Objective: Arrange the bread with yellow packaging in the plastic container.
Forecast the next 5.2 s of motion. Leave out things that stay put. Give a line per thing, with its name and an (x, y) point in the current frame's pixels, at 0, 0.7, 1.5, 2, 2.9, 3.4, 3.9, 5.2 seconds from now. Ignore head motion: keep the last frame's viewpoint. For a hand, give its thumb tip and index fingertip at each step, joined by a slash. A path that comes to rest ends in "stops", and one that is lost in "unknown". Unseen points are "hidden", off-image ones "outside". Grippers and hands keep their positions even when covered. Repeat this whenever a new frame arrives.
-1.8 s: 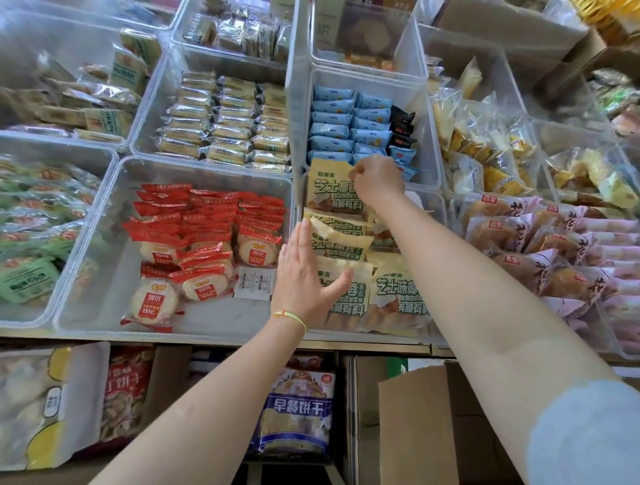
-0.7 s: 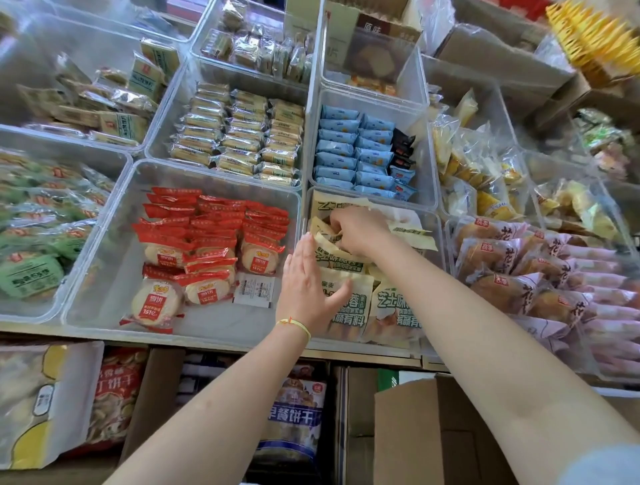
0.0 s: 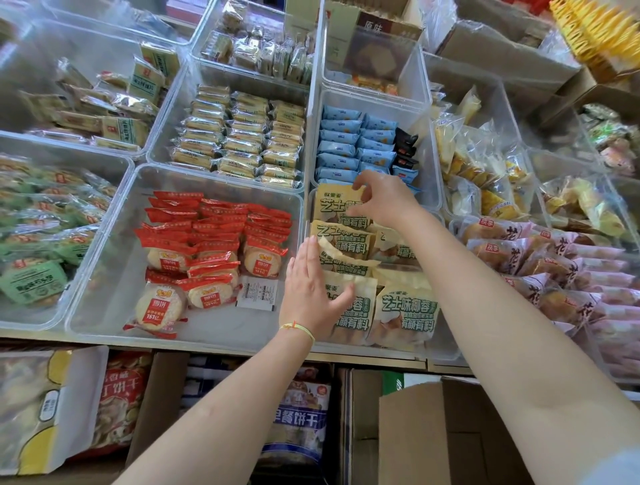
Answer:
yellow bread packet: hidden hidden hidden (393, 223) (394, 218) (405, 211) (406, 217) (411, 217)
right hand: (347, 212)/(355, 190) (356, 198)/(359, 209) (356, 209)/(358, 214) (385, 233)/(391, 213) (392, 216)/(387, 204) (415, 202)/(424, 193) (412, 214)/(409, 212) (403, 195)/(420, 175)

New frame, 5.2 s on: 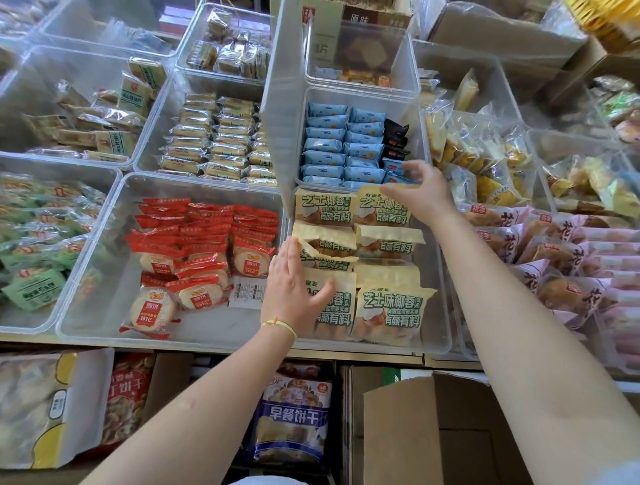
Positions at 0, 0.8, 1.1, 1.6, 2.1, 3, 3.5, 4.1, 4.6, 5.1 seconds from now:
yellow bread packet: (325, 239) (325, 239) (325, 239) (325, 239) (325, 239) (324, 231) (322, 247) (338, 260) stops
yellow bread packet: (328, 261) (328, 261) (328, 261) (328, 261) (328, 261) (328, 261) (324, 264) (344, 285) (327, 277) (351, 290)
yellow bread packet: (381, 207) (366, 207) (388, 205) stops
yellow bread packet: (387, 243) (387, 243) (373, 238) (374, 245) (381, 234) (383, 239) stops
left hand: (331, 275)/(292, 236) (331, 274)/(292, 234) (331, 276)/(292, 236) (331, 275)/(291, 234) (331, 275)/(290, 234) (333, 275)/(292, 234) (309, 262)/(293, 241) (335, 266)/(326, 278) (373, 266)/(367, 251) (361, 257)/(349, 268)
right hand: (382, 186)/(401, 165) (357, 195)/(357, 197) (365, 252)/(368, 227) (383, 241)/(367, 244) (379, 218)/(380, 216) (341, 208)/(342, 207) (337, 251)/(359, 251) (383, 287)/(389, 259) (424, 260)/(407, 258) (409, 261)/(401, 259)

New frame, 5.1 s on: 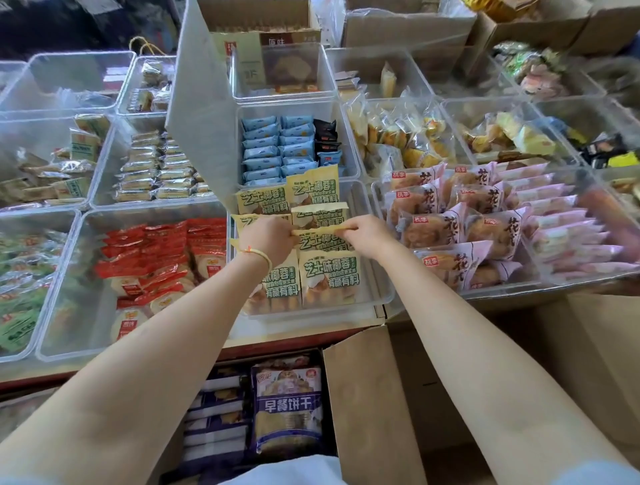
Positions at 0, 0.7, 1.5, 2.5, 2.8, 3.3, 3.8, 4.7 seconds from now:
yellow bread packet: (268, 250) (245, 254) (245, 254) (245, 254) (245, 254) (245, 254) (264, 247) (270, 242)
yellow bread packet: (323, 239) (308, 249) (308, 249) (308, 249) (308, 249) (308, 249) (316, 244) (315, 235)
yellow bread packet: (331, 277) (323, 278) (317, 284) (323, 284) (323, 283) (325, 281) stops
left hand: (296, 233)/(287, 245) (263, 261)/(265, 244) (273, 306)/(282, 263) (271, 287)/(283, 276) (272, 293)/(282, 266) (275, 270)/(260, 276) (291, 247)/(292, 236) (277, 232)/(269, 239)
right hand: (336, 226)/(333, 228) (332, 264)/(324, 264) (338, 268)/(323, 270) (343, 268)/(332, 267) (338, 267)/(333, 266) (331, 259)/(333, 256) (351, 230)/(338, 225) (335, 219)/(349, 216)

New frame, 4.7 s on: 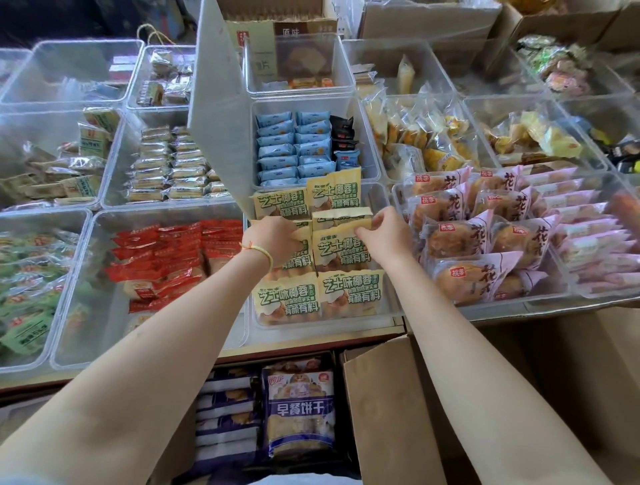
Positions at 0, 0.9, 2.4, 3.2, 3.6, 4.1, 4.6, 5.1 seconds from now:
yellow bread packet: (334, 190) (334, 190) (334, 190) (323, 191) (320, 186) (319, 191) (334, 187) (334, 187)
left hand: (298, 238)/(289, 246) (289, 258)/(279, 248) (276, 199)/(281, 207) (254, 200)/(259, 194) (268, 205)/(267, 214) (277, 207)/(283, 193) (288, 258)/(283, 257) (296, 277)/(295, 278)
right hand: (358, 226)/(372, 223) (336, 242)/(328, 239) (347, 199)/(334, 200) (332, 180)/(327, 176) (325, 180)/(324, 178) (325, 183)/(320, 180) (309, 260)/(321, 248) (327, 268)/(335, 260)

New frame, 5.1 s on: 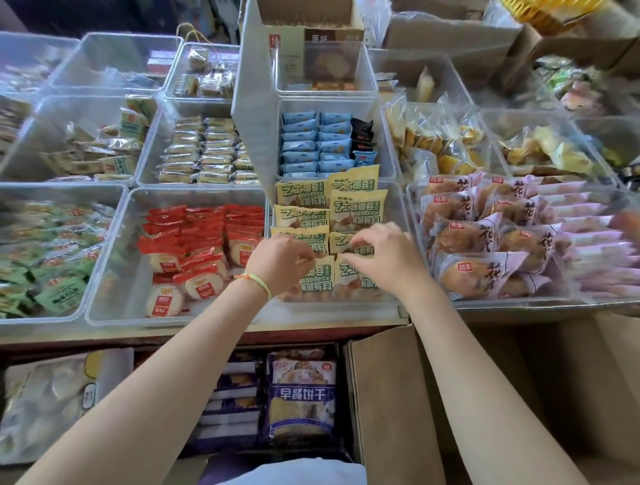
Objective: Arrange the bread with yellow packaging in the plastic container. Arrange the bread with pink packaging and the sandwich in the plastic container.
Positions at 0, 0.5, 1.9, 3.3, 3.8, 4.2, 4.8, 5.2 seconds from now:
pink bread packet: (449, 207) (449, 207) (449, 207) (449, 207) (465, 202) (456, 209) (460, 215) (466, 207)
pink bread packet: (466, 236) (466, 236) (466, 236) (481, 232) (476, 242) stops
left hand: (314, 257)/(312, 259) (324, 266)/(324, 257) (487, 264)/(476, 248) (476, 290)/(485, 224) (499, 210)/(481, 185) (481, 223)/(476, 201) (474, 225)/(456, 200) (471, 196)/(457, 182)
right hand: (344, 249)/(351, 244) (377, 290)/(373, 284) (543, 259)/(531, 243) (525, 252)/(519, 219) (517, 210)/(523, 192) (494, 221)/(487, 199) (459, 187)/(461, 186) (479, 168)/(467, 166)

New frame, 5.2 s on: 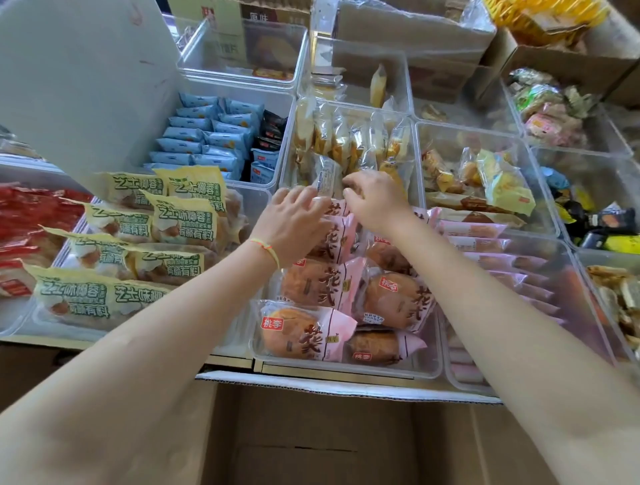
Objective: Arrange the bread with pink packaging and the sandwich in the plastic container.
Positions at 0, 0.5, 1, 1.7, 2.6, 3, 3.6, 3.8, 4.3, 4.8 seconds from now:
pink bread packet: (328, 236) (317, 233) stops
pink bread packet: (320, 283) (320, 283) (313, 278) (309, 274) (311, 266) stops
pink bread packet: (303, 332) (303, 332) (303, 332) (303, 332) (304, 315) (307, 312) (306, 315) (308, 315) (324, 312) (316, 314)
left hand: (329, 223)/(325, 202) (300, 215)/(300, 189) (278, 248)/(279, 253) (260, 248)/(266, 254) (276, 296)/(273, 286) (264, 299)/(256, 300) (260, 296)/(255, 297) (254, 294)/(257, 291) (341, 322)/(339, 240) (335, 324)/(338, 252)
right hand: (347, 188)/(344, 184) (349, 211)/(348, 187) (319, 283)/(352, 265) (322, 271)/(340, 249) (359, 301)/(338, 283) (365, 296)/(347, 277) (354, 298)/(342, 294) (352, 299)/(347, 293) (399, 275)/(389, 268) (338, 311)/(337, 292)

